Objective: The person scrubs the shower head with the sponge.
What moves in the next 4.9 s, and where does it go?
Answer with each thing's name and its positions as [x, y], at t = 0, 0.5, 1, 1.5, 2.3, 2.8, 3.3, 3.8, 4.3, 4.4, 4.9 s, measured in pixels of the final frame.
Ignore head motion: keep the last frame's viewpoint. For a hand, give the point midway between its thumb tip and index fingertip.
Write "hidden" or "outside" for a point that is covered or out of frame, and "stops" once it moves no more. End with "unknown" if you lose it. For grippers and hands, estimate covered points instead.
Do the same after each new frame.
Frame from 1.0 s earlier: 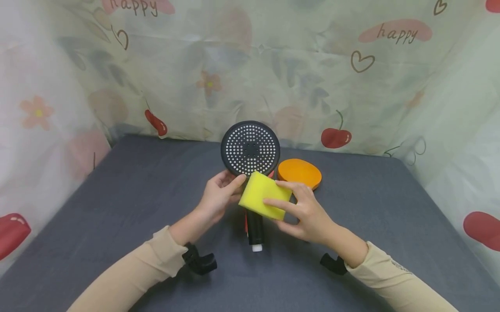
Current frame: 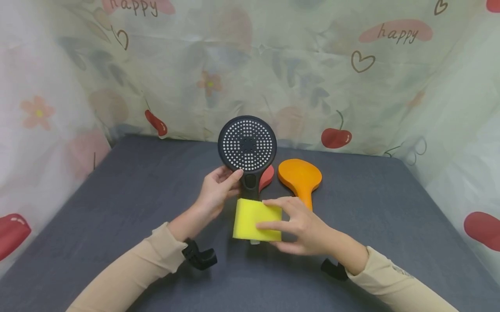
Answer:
yellow sponge: [258, 220] [260, 203] [258, 217] [258, 226] [264, 213] [266, 201] [262, 216] [262, 204] [265, 195] [264, 196] [264, 200]
left hand: [241, 167] [244, 170] [243, 170] [243, 170] [242, 169] [242, 169] [238, 165] [238, 165] [240, 169] [244, 168] [252, 172]
right hand: [264, 232] [267, 216] [266, 228] [266, 237] [271, 226] [272, 215] [270, 228] [270, 216] [272, 208] [272, 209] [272, 213]

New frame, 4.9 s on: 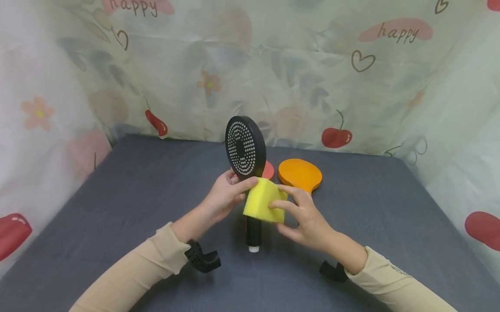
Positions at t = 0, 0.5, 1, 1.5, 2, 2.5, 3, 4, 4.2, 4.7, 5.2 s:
yellow sponge: [265, 200] [263, 202] [259, 226] [266, 203] [271, 196] [268, 198] [261, 213] [265, 206] [259, 229] [272, 187] [260, 231]
left hand: [253, 173] [250, 171] [244, 167] [246, 167] [256, 172] [254, 175] [246, 167] [247, 170] [243, 167] [243, 168] [239, 164]
right hand: [273, 213] [272, 214] [269, 234] [274, 215] [277, 208] [273, 211] [269, 225] [270, 218] [266, 237] [276, 202] [268, 238]

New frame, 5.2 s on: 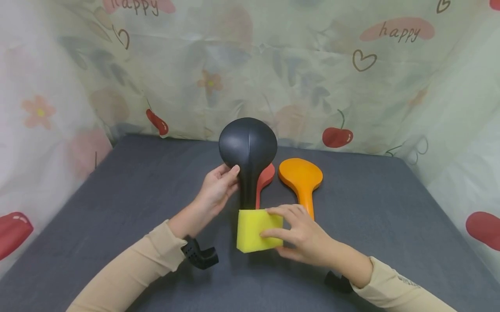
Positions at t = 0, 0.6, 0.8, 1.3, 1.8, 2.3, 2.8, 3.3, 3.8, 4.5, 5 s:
black shower head: [248, 168] [251, 169] [251, 169] [251, 168] [249, 168] [250, 166] [248, 162] [243, 156] [235, 148] [230, 144] [227, 144]
yellow sponge: [260, 231] [268, 196] [260, 213] [266, 191] [262, 214] [264, 201] [263, 201] [266, 202] [265, 202] [264, 202] [271, 198]
left hand: [240, 163] [242, 166] [243, 166] [245, 169] [240, 165] [241, 165] [238, 161] [234, 155] [226, 148] [220, 145] [217, 145]
right hand: [268, 237] [274, 210] [268, 223] [271, 204] [269, 223] [272, 212] [271, 211] [271, 210] [270, 204] [270, 208] [274, 200]

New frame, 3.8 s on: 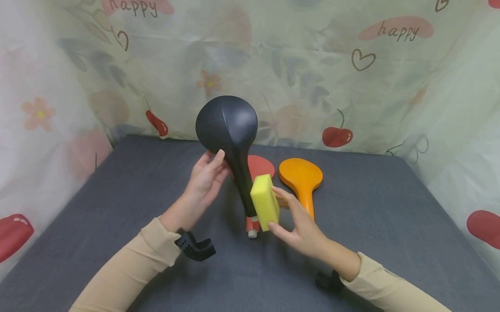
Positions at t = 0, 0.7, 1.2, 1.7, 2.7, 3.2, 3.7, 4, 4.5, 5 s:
black shower head: [234, 148] [229, 145] [226, 145] [224, 147] [221, 150] [223, 147] [222, 144] [223, 144] [222, 142] [221, 139]
yellow sponge: [265, 202] [263, 202] [270, 198] [257, 210] [258, 212] [273, 194] [269, 202] [270, 196] [268, 203] [266, 206]
left hand: [225, 148] [219, 145] [216, 145] [214, 146] [210, 146] [212, 145] [210, 143] stops
right hand: [270, 204] [270, 208] [273, 200] [260, 220] [263, 220] [275, 197] [275, 199] [276, 194] [274, 198] [270, 202]

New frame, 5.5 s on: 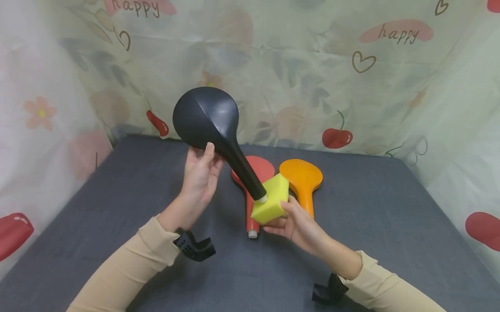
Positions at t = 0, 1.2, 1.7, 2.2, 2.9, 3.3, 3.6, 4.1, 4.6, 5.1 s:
black shower head: [221, 138] [223, 147] [223, 160] [212, 168] [205, 175] [205, 177] [206, 179] [205, 181] stops
yellow sponge: [270, 199] [285, 181] [301, 171] [314, 167] [318, 169] [317, 171] stops
left hand: [211, 140] [214, 146] [216, 156] [207, 163] [202, 170] [200, 172] [200, 173] [200, 174] [193, 173] [193, 166]
right hand: [276, 195] [289, 182] [304, 171] [316, 168] [319, 169] stops

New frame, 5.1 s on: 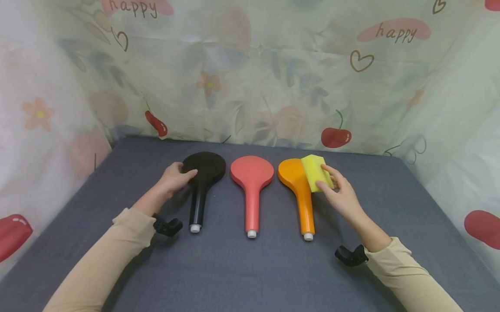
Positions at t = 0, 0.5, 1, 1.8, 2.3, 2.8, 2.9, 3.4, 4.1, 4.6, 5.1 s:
yellow sponge: [316, 173] [317, 171] [317, 171] [316, 172] [313, 170] [305, 163] [302, 162] [282, 167] [292, 160] [290, 158] [279, 168]
coral red shower head: [252, 186] [252, 186] [252, 186] [251, 186] [257, 178] [260, 171] stops
left hand: [192, 166] [232, 179] [249, 195] [250, 197] [256, 196] [259, 195] [260, 197] [263, 202] stops
right hand: [317, 171] [319, 170] [319, 170] [317, 171] [313, 169] [305, 165] [303, 166] [282, 178] [289, 172] [289, 171] [280, 181]

